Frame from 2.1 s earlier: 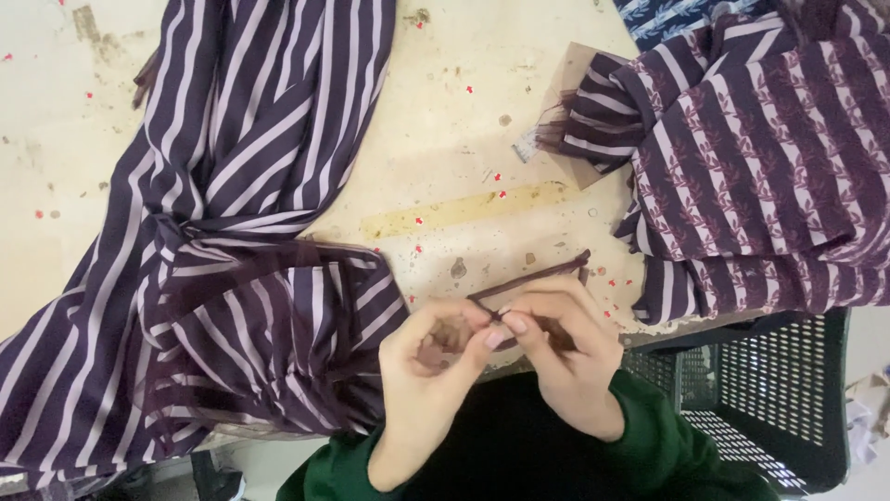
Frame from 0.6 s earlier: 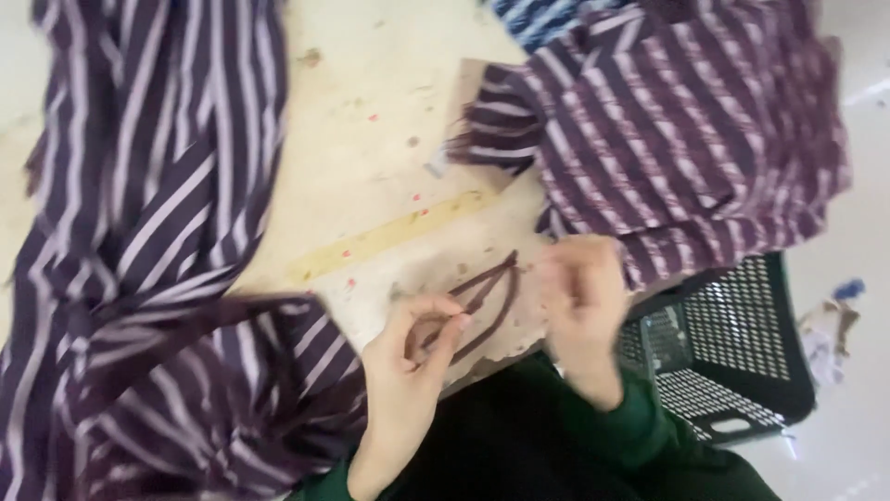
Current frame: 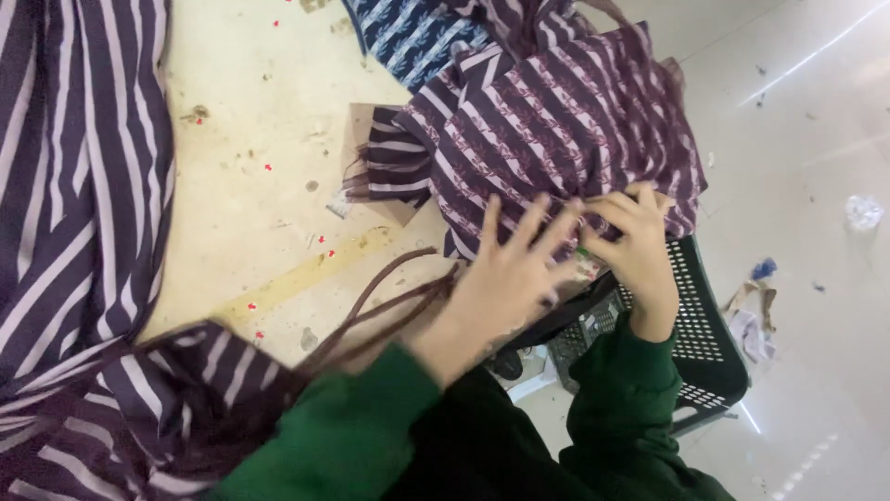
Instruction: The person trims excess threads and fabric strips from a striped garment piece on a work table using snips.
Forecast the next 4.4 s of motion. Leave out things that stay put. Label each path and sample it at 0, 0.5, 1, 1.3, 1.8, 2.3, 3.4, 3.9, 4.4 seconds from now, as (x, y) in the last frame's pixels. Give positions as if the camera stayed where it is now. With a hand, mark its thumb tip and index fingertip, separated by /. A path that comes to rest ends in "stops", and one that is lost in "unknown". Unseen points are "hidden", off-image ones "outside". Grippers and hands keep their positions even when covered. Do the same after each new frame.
purple and white striped garment with ties: (90, 341) (90, 341) (90, 341) (57, 343) (62, 335) outside outside outside (6, 351)
green thread snips: (585, 259) (584, 238) (591, 318) (540, 257) (476, 256) (400, 282) (363, 259) (362, 269) (356, 271)
left hand: (554, 287)/(573, 257) (560, 204)/(574, 216) (357, 344)/(350, 292) (321, 402)/(289, 335) (307, 413)/(285, 354) (347, 368)/(306, 299) (335, 293)/(328, 281) (311, 284)/(303, 274) (324, 281)/(316, 272)
right hand: (585, 227)/(578, 213) (580, 249)/(594, 231) (617, 315)/(589, 311) (512, 249)/(506, 280) (449, 253)/(448, 244) (371, 309)/(358, 300) (326, 286)/(329, 273) (333, 272)/(329, 265) (321, 278)/(322, 271)

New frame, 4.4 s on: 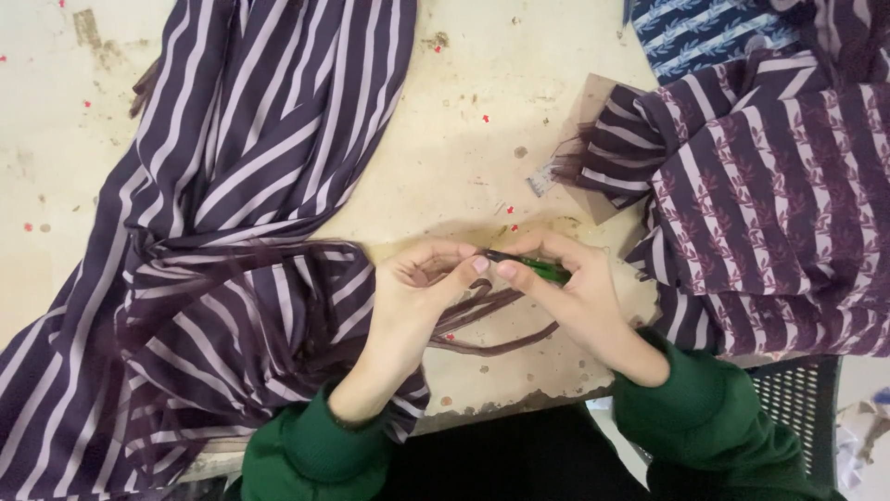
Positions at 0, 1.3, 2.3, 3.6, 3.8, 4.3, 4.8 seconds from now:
purple and white striped garment with ties: (222, 237) (224, 234) (223, 234) (247, 251) (226, 249) (191, 272) (145, 280)
green thread snips: (531, 266) (530, 267) (528, 267) (567, 183) stops
left hand: (491, 263)/(481, 249) (493, 262)/(487, 251) (497, 266)/(489, 252) (454, 365)/(447, 304) (421, 364)/(412, 311) (427, 384)/(405, 315) (353, 393)/(325, 380)
right hand: (495, 261)/(493, 252) (498, 259)/(496, 255) (492, 264)/(495, 261) (532, 363)/(515, 290) (599, 349)/(576, 310) (500, 359)/(491, 318) (409, 353)/(413, 358)

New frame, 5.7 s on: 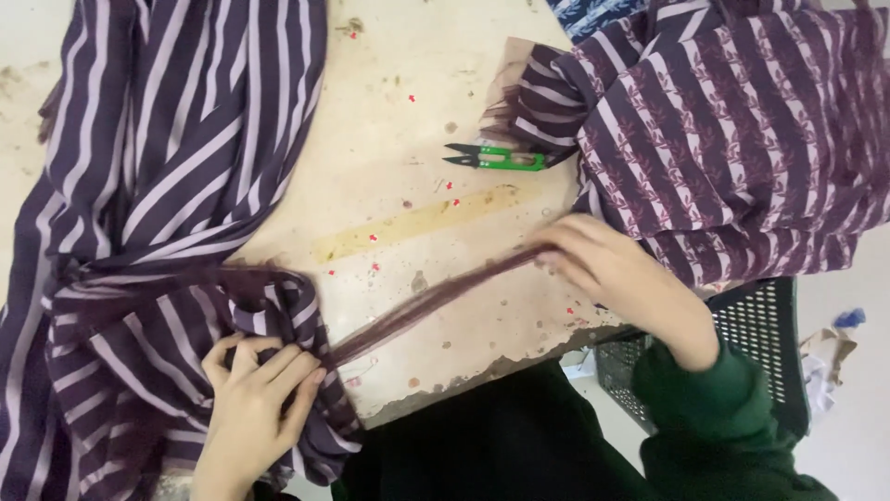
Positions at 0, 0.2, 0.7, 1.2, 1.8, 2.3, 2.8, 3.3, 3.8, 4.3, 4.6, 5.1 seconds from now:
purple and white striped garment with ties: (146, 264) (150, 263) (159, 263) (151, 267) (157, 264) (154, 261) (143, 273) (98, 291) (160, 299) (168, 291) (162, 282) (152, 309)
left hand: (315, 373)/(312, 379) (321, 374)/(317, 377) (316, 379)/(315, 383) (314, 374)/(309, 386) (314, 378)/(309, 386) (314, 377)/(308, 385) (308, 367)/(314, 360) (379, 377)/(376, 365) (312, 369)/(327, 377) (353, 352)/(310, 343) (313, 351)/(271, 358) (320, 364)/(297, 352)
right hand: (546, 264)/(527, 241) (550, 276)/(532, 249) (474, 318)/(469, 247) (598, 261)/(584, 239) (566, 262)/(553, 253) (503, 278)/(492, 252) (515, 313)/(527, 306) (563, 279)/(572, 266) (481, 311)/(481, 301) (446, 295)/(448, 275) (478, 273)/(495, 263) (464, 292)/(478, 261)

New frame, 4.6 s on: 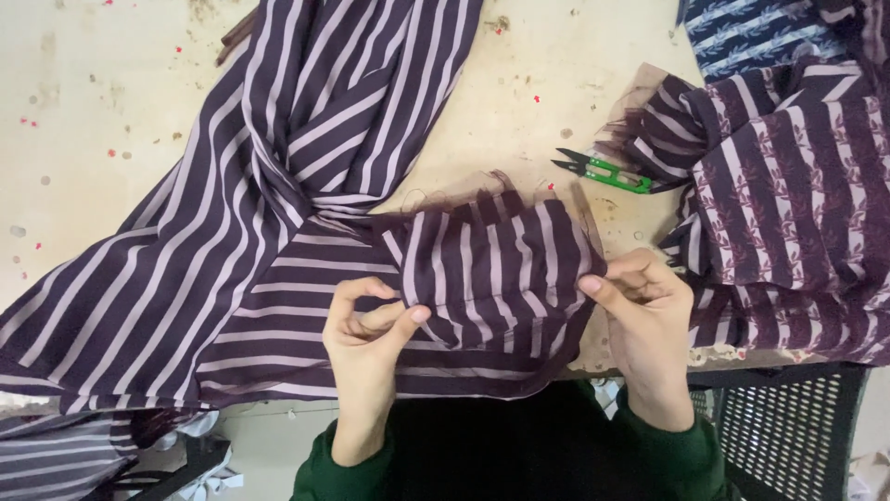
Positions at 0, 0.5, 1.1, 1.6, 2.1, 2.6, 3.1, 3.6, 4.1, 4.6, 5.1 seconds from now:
purple and white striped garment with ties: (313, 212) (299, 232) (310, 220) (309, 224) (320, 224) (317, 220) (318, 208) (323, 211) (319, 202) (318, 212) (320, 212)
left hand: (423, 308)/(388, 303) (433, 320)/(417, 304) (443, 299)/(415, 285) (415, 356)/(445, 318) (381, 320)/(401, 361) (375, 307)/(408, 352) (426, 343)/(453, 343) (436, 242)/(434, 237) (419, 275)/(351, 252) (488, 282)/(454, 229) (492, 250)/(482, 242)
right hand: (586, 281)/(608, 276) (567, 296)/(590, 270) (534, 277)/(564, 264) (649, 303)/(656, 277) (648, 263)/(648, 256) (661, 251)/(672, 241) (625, 292)/(608, 274) (595, 212)/(582, 191) (599, 254)/(631, 216) (554, 247)/(578, 209) (543, 267)/(569, 204)

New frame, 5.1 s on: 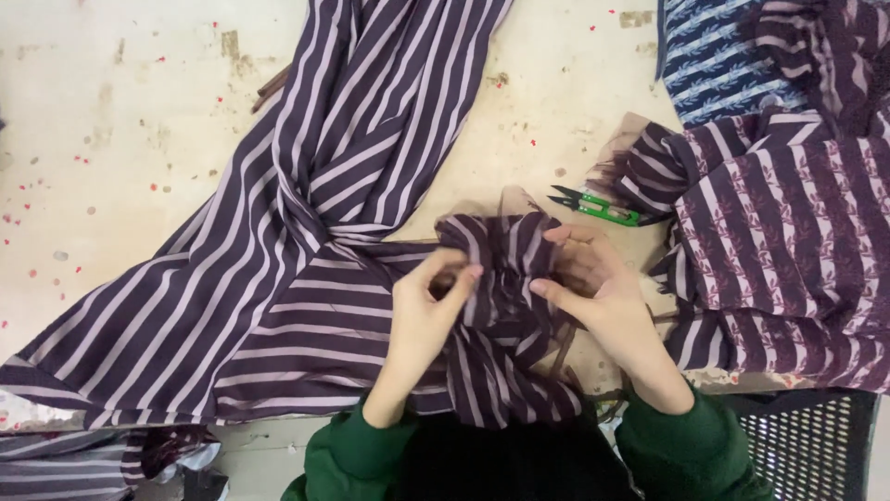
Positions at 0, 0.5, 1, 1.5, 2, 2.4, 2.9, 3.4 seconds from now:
left hand: (479, 269)/(471, 262) (466, 344)/(474, 346) (432, 355)/(426, 368) (454, 307)/(473, 311) (457, 298)/(440, 323) (457, 323)/(425, 316) (428, 340)/(383, 340) (324, 245)/(305, 233)
right hand: (525, 285)/(546, 230) (562, 318)/(572, 310) (598, 337)/(596, 351) (640, 368)/(631, 375) (638, 328)/(625, 314) (590, 307)/(578, 310) (594, 315)/(615, 336) (340, 265)/(360, 268)

